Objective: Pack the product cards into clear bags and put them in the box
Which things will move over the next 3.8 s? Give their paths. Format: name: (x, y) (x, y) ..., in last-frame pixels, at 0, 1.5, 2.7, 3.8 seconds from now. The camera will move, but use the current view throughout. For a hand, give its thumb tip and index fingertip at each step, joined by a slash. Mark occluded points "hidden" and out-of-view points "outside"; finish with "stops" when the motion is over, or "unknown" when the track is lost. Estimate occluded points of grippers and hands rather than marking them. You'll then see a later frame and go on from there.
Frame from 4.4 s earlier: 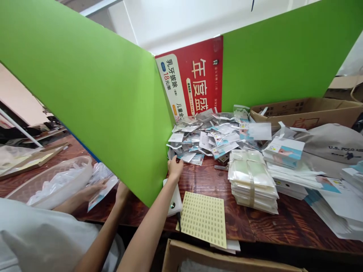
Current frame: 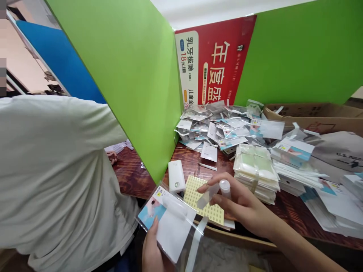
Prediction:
clear bag with blue and white product card: (170, 225) (222, 266) hidden (199, 223)
small translucent tube: (208, 196) (229, 229) hidden hidden
small translucent tube: (225, 189) (264, 252) (180, 154) (180, 154)
left hand: (164, 216)/(169, 206) (206, 240)/(200, 230) unknown
right hand: (215, 193)/(208, 185) (235, 253)/(227, 237) (194, 181)/(191, 180) (212, 228)/(201, 216)

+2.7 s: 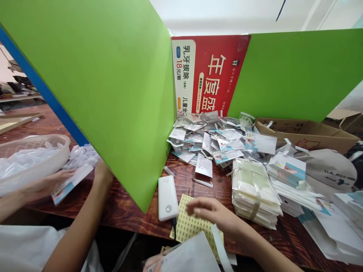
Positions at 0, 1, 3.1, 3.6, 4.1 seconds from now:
clear bag with blue and white product card: hidden outside hidden hidden (218, 257)
right hand: (192, 209)/(186, 205) outside/(201, 261) unknown

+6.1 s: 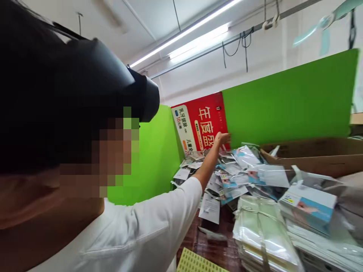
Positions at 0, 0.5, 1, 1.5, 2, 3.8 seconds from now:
small translucent tube: hidden hidden hidden outside outside (181, 221)

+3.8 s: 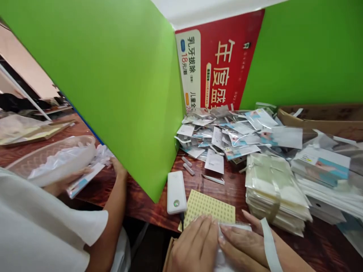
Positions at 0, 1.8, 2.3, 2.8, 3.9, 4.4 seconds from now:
clear bag with blue and white product card: (230, 246) (177, 246) (207, 267) outside outside hidden
left hand: (211, 241)/(217, 226) (157, 228)/(159, 222) (188, 263)/(193, 238) outside outside/(199, 250) (245, 246)/(233, 205)

